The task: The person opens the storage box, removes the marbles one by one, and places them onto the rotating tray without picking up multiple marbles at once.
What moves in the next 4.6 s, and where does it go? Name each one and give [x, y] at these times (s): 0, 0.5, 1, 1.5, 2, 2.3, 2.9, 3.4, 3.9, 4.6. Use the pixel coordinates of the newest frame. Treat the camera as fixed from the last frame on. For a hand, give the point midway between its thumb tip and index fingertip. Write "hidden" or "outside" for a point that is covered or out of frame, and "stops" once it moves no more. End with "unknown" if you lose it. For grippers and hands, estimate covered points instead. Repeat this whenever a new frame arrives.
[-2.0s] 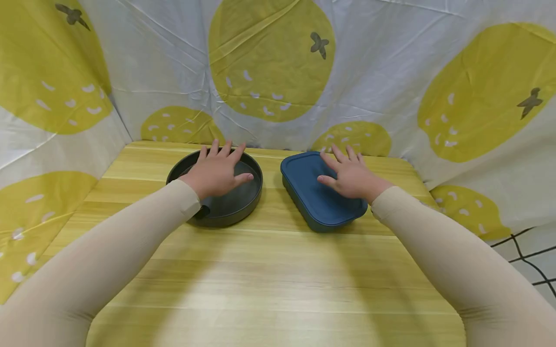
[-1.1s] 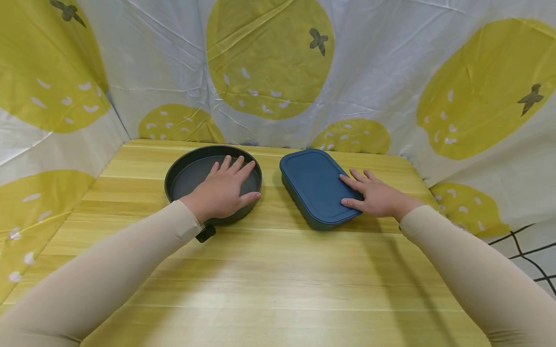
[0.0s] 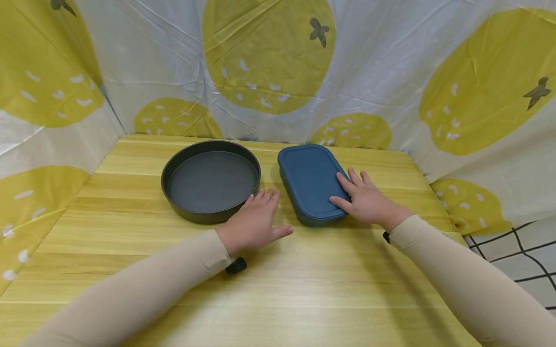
blue box lid: [314, 181] [312, 179] [313, 179] [314, 179] [315, 178] [315, 178] [315, 178] [314, 176] [317, 170] [328, 152]
right hand: [341, 187] [335, 187] [321, 194] [301, 207] [300, 208] unknown

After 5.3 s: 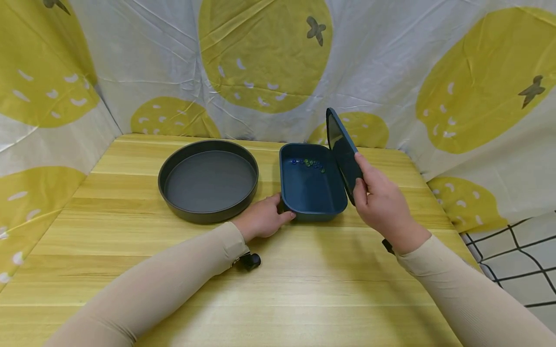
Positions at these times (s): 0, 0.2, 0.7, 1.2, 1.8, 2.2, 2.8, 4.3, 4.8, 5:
blue box lid: [345, 157] [349, 169] [352, 170] [359, 170] [366, 173] [367, 176] [367, 178] [362, 185] stops
right hand: [364, 167] [370, 171] [376, 178] [388, 181] [399, 187] [401, 191] [402, 194] [374, 167] [317, 148] [305, 153]

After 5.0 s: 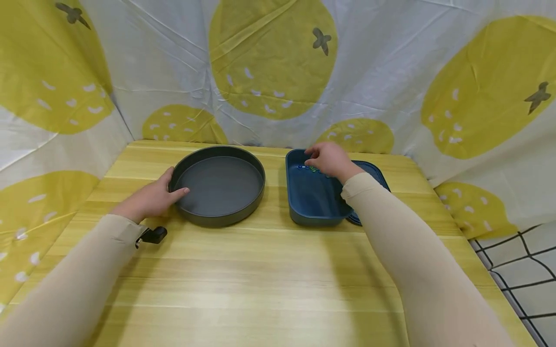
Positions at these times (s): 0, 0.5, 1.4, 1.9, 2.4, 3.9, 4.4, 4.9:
blue marble: [296, 167] [296, 167] [295, 175] [294, 169] [274, 159] [205, 178] stops
right hand: [311, 158] [306, 168] [300, 177] [299, 170] [279, 162] [304, 174] [303, 176] [299, 176]

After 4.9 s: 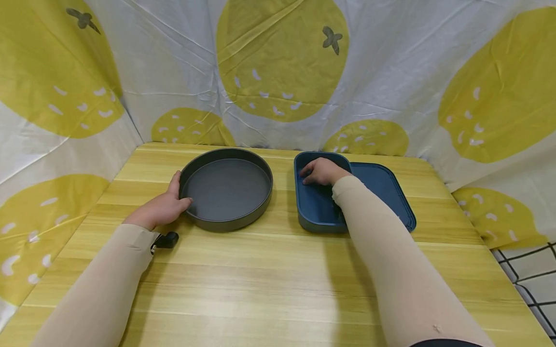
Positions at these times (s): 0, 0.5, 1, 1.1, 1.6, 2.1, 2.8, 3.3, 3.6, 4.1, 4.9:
blue marble: hidden hidden [301, 184] [301, 184] [301, 184] [300, 171] [269, 168] [253, 175] [245, 177] [240, 180] [182, 194]
right hand: [308, 179] [306, 183] [305, 184] [305, 185] [305, 183] [307, 170] [282, 167] [266, 172] [260, 175] [257, 178] [294, 165]

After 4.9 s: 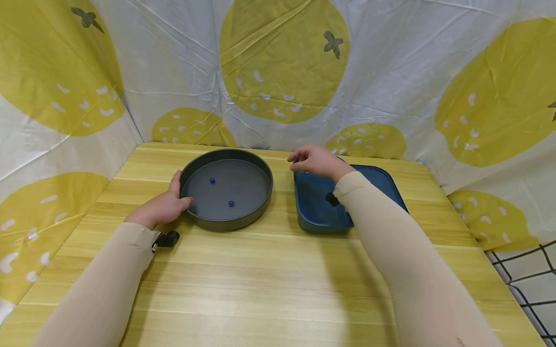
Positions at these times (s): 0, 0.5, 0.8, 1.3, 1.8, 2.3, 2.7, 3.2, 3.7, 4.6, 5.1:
green marble: hidden hidden hidden hidden hidden hidden hidden [299, 187] [301, 188] [288, 168] [205, 184]
right hand: [295, 166] [314, 169] [319, 174] [313, 180] [309, 183] [307, 182] [306, 182] [306, 190] [306, 192] [294, 169] [267, 168]

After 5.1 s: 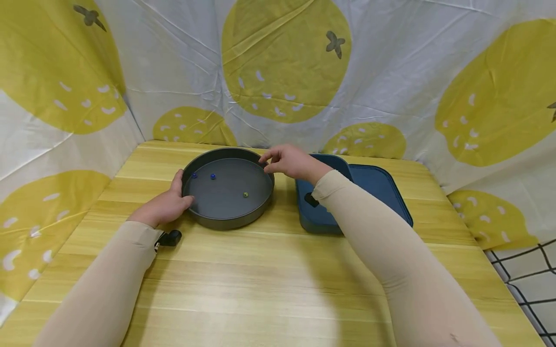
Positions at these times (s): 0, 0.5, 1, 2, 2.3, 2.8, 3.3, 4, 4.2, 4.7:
green marble: [300, 175] [300, 175] [300, 175] [300, 186] [301, 185] [306, 176] [296, 166] [262, 170] [255, 171] [250, 172]
right hand: [268, 167] [315, 181] [309, 180] [306, 187] [306, 186] [310, 177] [301, 167] [267, 172] [260, 174] [255, 175]

